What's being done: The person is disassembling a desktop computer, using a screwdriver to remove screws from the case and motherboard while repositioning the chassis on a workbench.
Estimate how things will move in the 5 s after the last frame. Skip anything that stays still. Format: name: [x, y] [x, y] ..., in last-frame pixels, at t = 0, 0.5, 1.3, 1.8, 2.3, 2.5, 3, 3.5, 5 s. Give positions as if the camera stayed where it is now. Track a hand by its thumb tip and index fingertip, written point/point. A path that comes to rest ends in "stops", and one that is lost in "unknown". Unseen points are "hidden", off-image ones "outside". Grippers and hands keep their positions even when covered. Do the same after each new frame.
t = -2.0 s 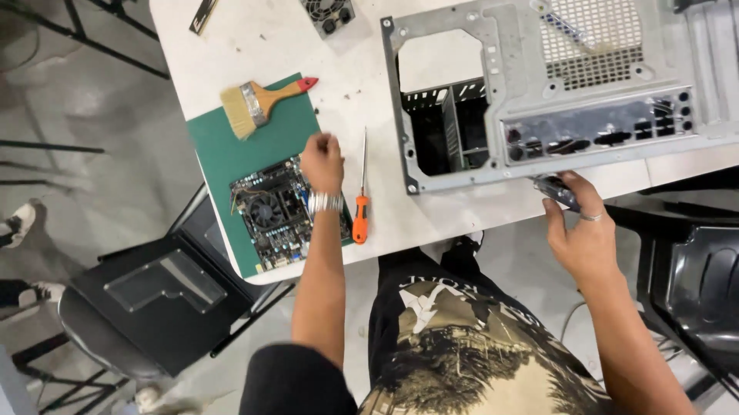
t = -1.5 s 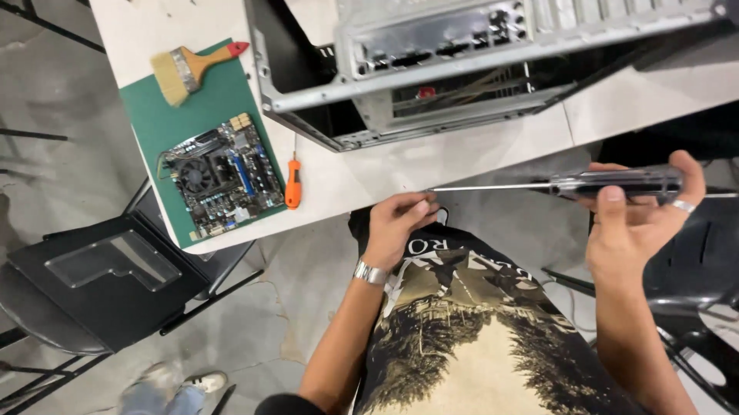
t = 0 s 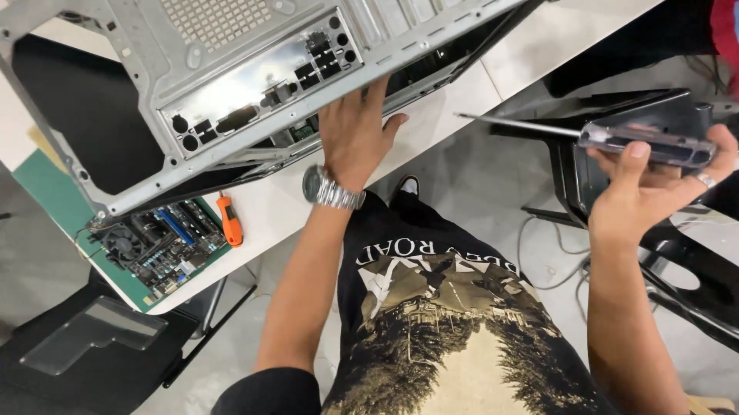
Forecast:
long screwdriver with clear dark handle: [612, 138] [522, 89] [504, 75] [484, 70] [468, 61] [461, 58] [456, 64] [438, 80] [447, 64]
left hand: [405, 117]/[382, 68] [382, 98]/[381, 101] [386, 100]/[396, 89] [464, 97]/[463, 59] [457, 77]/[456, 46] [450, 74]/[454, 44] [442, 73]/[457, 45] [444, 77]/[452, 47] [451, 79]/[457, 61]
right hand: [641, 139]/[711, 132] [531, 98]/[584, 72] [507, 80]/[544, 48] [462, 81]/[486, 52] unknown

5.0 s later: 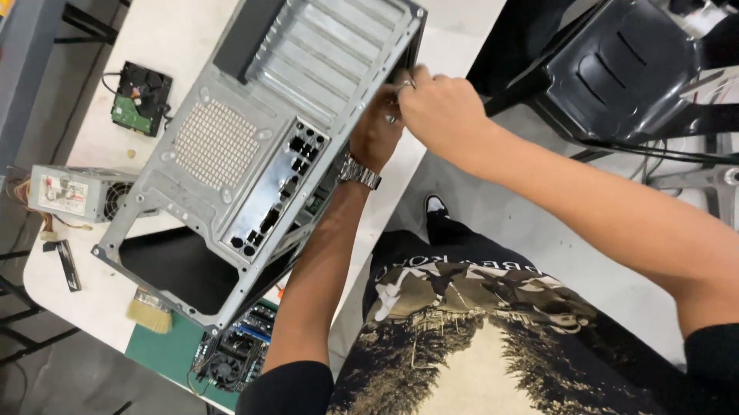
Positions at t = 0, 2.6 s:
left hand: [409, 106]/[406, 91] [399, 101]/[400, 106]

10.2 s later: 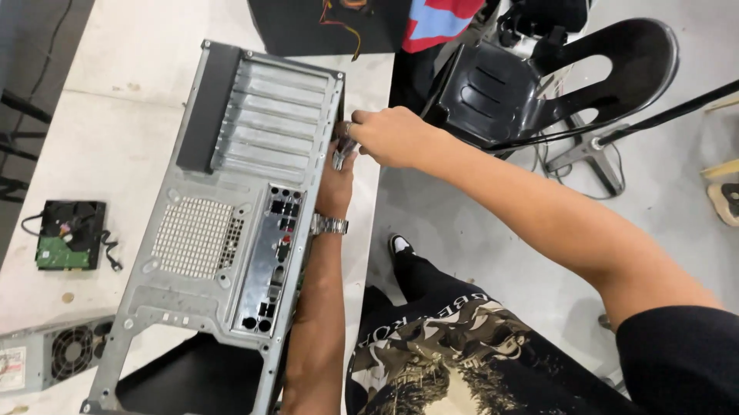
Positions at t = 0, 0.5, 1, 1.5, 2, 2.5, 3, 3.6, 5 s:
gray metal computer case: [225, 242] [225, 242] [225, 242] [225, 242] [225, 242] [225, 242] [251, 239] [336, 252] [299, 192]
long screwdriver with clear dark handle: [344, 148] [348, 146] [348, 147] [347, 153] [348, 152] [367, 138] [472, 106] [531, 260] [461, 151]
left hand: [357, 152]/[339, 142] [357, 155]/[327, 148] [356, 151]/[338, 147] [363, 152]/[335, 144] [359, 155]/[343, 143] [400, 220]/[378, 189] [146, 413]/[79, 395] [418, 405]/[399, 382] [267, 348]/[260, 339]
right hand: [367, 149]/[360, 134] [358, 152]/[370, 142] [358, 153]/[362, 136] [353, 157]/[358, 138] [359, 156]/[360, 144] [372, 130]/[392, 125] [520, 66]/[492, 77] [521, 297]/[476, 252] [442, 126]/[438, 128]

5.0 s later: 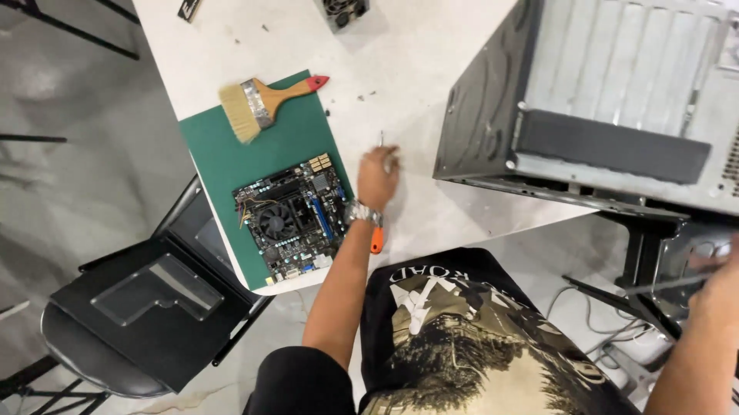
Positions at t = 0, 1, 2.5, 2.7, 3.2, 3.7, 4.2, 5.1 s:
long screwdriver with clear dark handle: [699, 277] [568, 294] [615, 301] [598, 310] [585, 307] [620, 318] [686, 308] [620, 217]
left hand: [393, 163]/[398, 153] [383, 160]/[383, 156] [498, 263]/[503, 258] [505, 282]/[510, 283] [487, 275]/[499, 273] [495, 286]/[504, 282] [530, 260]/[529, 228] [535, 188]/[544, 162]
right hand: [733, 247]/[718, 241] [550, 309]/[559, 310] [628, 293]/[609, 292] [620, 306]/[587, 305] [610, 299]/[578, 302] [624, 308]/[617, 306] [678, 297]/[682, 296] [598, 205]/[597, 201]

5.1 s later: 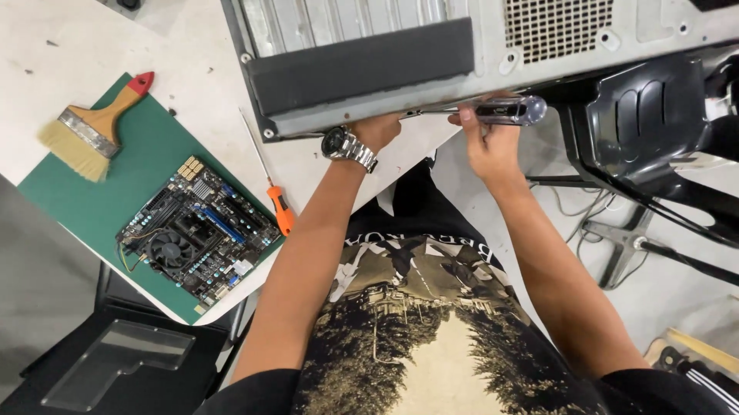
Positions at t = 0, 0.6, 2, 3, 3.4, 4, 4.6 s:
left hand: [413, 112]/[409, 81] [416, 113]/[409, 86] [418, 120]/[410, 101] [421, 120]/[412, 104] [453, 131]/[431, 100] [476, 132]/[471, 104] [459, 128]/[460, 104]
right hand: [465, 109]/[467, 103] [466, 108]/[483, 98] [462, 109]/[472, 100] [460, 110]/[463, 107] [446, 109]/[454, 108] [473, 145]/[497, 89] [474, 132]/[510, 109]

